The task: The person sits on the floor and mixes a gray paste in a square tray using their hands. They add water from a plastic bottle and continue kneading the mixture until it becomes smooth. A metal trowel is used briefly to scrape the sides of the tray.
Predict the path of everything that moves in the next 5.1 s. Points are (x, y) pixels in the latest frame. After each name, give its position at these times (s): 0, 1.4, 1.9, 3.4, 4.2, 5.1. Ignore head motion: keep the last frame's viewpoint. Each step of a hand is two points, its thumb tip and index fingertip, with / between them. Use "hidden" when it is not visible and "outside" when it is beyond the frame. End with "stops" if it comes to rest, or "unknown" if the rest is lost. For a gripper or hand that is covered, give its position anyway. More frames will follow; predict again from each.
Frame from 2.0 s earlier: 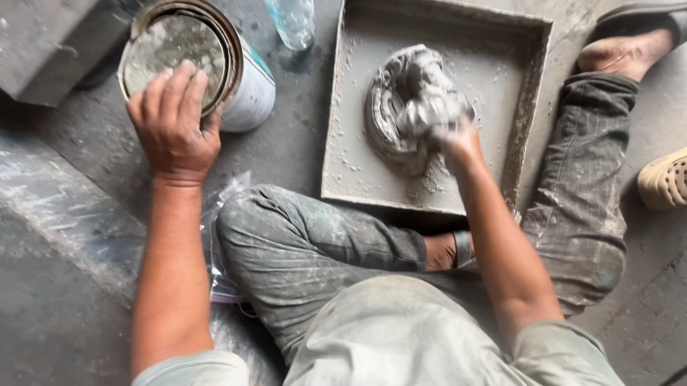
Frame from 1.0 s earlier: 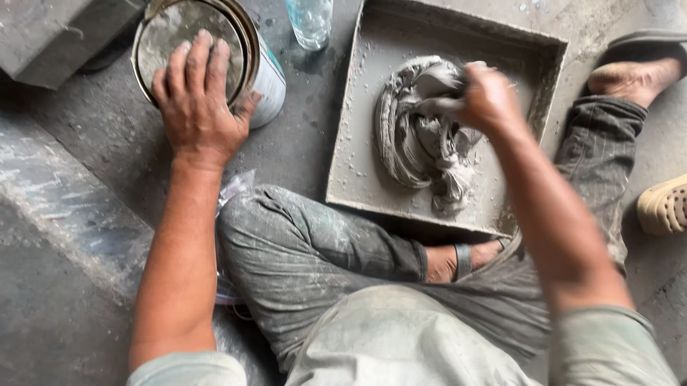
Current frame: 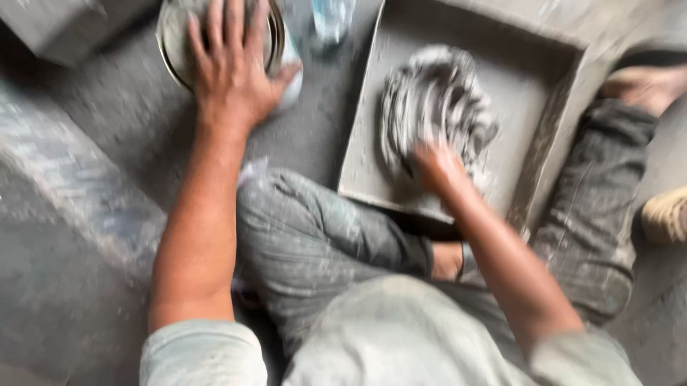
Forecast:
lump of gray paste: (437, 115) (447, 107) (434, 118) (453, 119) (450, 141) (451, 126)
left hand: (297, 61)/outside (353, 88)/(356, 91) (345, 97)/(349, 107) (350, 78)/(352, 91) (344, 103)/(345, 106) (354, 94)/(354, 97)
right hand: (418, 160)/(406, 146) (416, 178)/(409, 168) (370, 64)/(380, 28) (452, 186)/(441, 166) (401, 57)/(389, 58) (407, 137)/(404, 117)

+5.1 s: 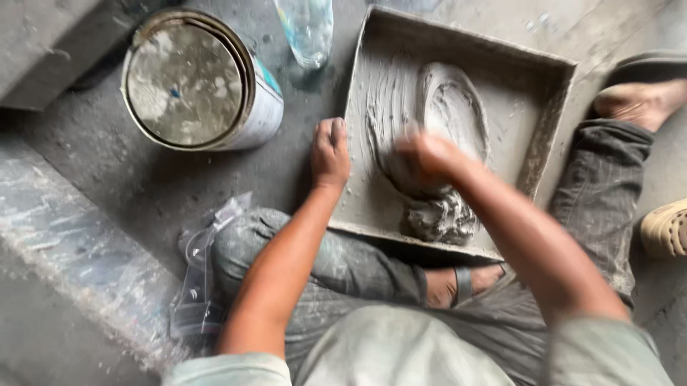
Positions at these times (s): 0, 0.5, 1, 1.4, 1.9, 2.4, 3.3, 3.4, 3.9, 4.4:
lump of gray paste: (440, 152) (436, 151) (444, 141) (439, 144) (446, 145) (448, 149) (458, 174) (462, 179) (447, 165) (439, 171)
right hand: (395, 164)/(392, 143) (398, 130)/(392, 103) (403, 216)/(397, 207) (383, 142)/(380, 111) (401, 216)/(389, 210) (387, 131)/(393, 107) (496, 159)/(483, 165) (531, 161)/(528, 174) (478, 180)/(488, 183) (441, 186)/(426, 198)

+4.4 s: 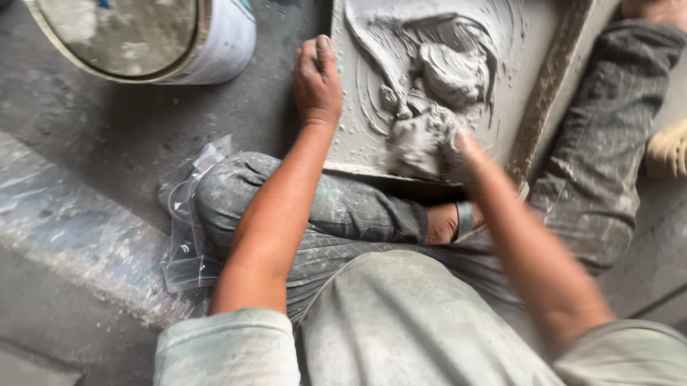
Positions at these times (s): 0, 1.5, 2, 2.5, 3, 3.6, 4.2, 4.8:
lump of gray paste: (440, 96) (415, 91) (426, 65) (427, 64) (433, 62) (428, 58) (440, 48) (436, 43)
right hand: (442, 113)/(425, 129) (461, 91)/(456, 80) (434, 148)/(437, 121) (355, 109)/(342, 99) (472, 27)/(480, 35) outside (427, 123)/(411, 114) (467, 53)/(471, 51)

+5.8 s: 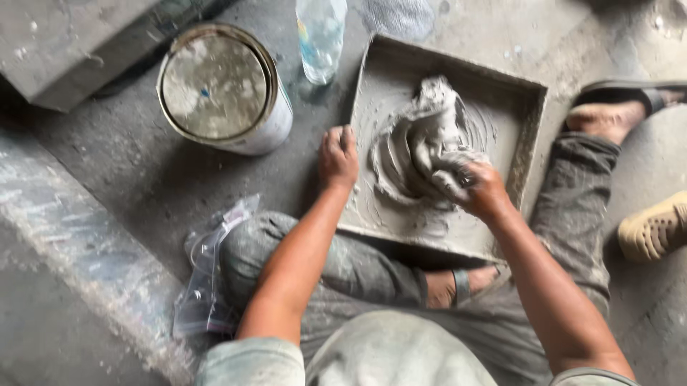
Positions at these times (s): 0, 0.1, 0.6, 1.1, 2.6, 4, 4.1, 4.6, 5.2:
right hand: (446, 165)/(450, 151) (451, 127)/(461, 124) (368, 149)/(369, 139) (475, 176)/(466, 174) (380, 118)/(388, 101) (444, 189)/(425, 178) (441, 168)/(438, 152) (414, 192)/(406, 180) (467, 179)/(470, 182)

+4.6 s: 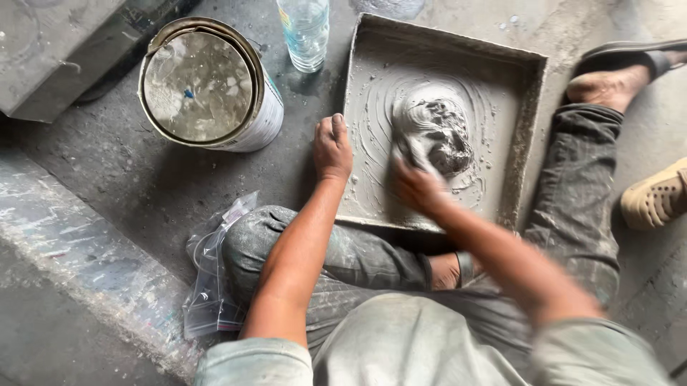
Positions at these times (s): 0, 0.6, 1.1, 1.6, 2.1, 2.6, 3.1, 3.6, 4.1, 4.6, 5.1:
round metal can lid: (198, 87) (198, 87) (198, 87) (198, 87) (198, 87) (198, 87) (198, 87) (190, 76) (115, 197) (201, 198) (208, 222)
lump of gray paste: (435, 132) (431, 129) (432, 126) (442, 129) (436, 127) (438, 130) (428, 119) (440, 122) (433, 118) stops
left hand: (337, 117)/(338, 124) (333, 121)/(332, 126) (331, 124)/(330, 128) (334, 126)/(334, 129) (336, 109)/(337, 120) (335, 125)/(331, 128) (352, 124)/(341, 108) (228, 114)/(195, 83) (71, 238)/(73, 218) (180, 205)/(157, 208) (228, 137)/(221, 122)
right hand: (413, 174)/(405, 163) (466, 157)/(470, 159) (431, 161)/(434, 153) (381, 94)/(390, 81) (475, 172)/(472, 170) (477, 102)/(474, 92) (385, 151)/(389, 148) (495, 119)/(500, 122) (459, 91)/(456, 77) (450, 145)/(449, 135) (449, 146)/(445, 136)

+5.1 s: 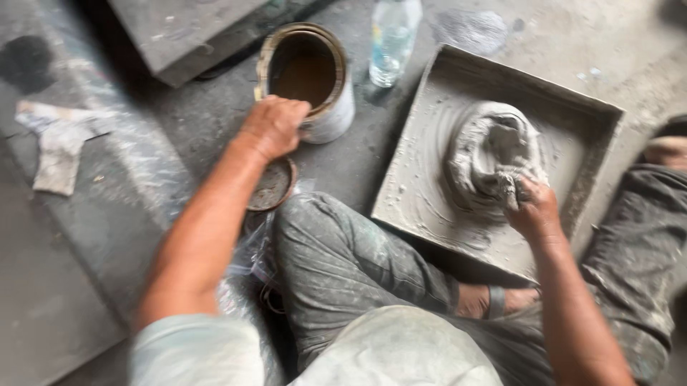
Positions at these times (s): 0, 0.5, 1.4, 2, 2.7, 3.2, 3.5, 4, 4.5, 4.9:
metal paint can: (307, 84) (363, 113) (493, 190) (482, 184) (477, 180) (452, 141) (374, 122) (310, 104) (300, 98) (300, 97)
lump of gray paste: (495, 154) (492, 161) (491, 159) (487, 162) (486, 162) (499, 162) (493, 165) (489, 164) stops
left hand: (304, 130)/(303, 116) (313, 149)/(320, 151) (475, 245)/(437, 216) (486, 239)/(445, 206) (489, 235)/(447, 202) (418, 204)/(406, 178) (335, 162)/(346, 161) (289, 151)/(287, 132) (299, 151)/(294, 131) (241, 131)/(210, 117)
right hand: (505, 183)/(503, 174) (522, 154)/(526, 151) (486, 162)/(485, 161) (475, 162)/(471, 161) (474, 159)/(467, 155) (516, 142)/(503, 140) (516, 144)/(507, 136) (468, 140)/(470, 133) (480, 198)/(500, 178) (439, 175)/(447, 154)

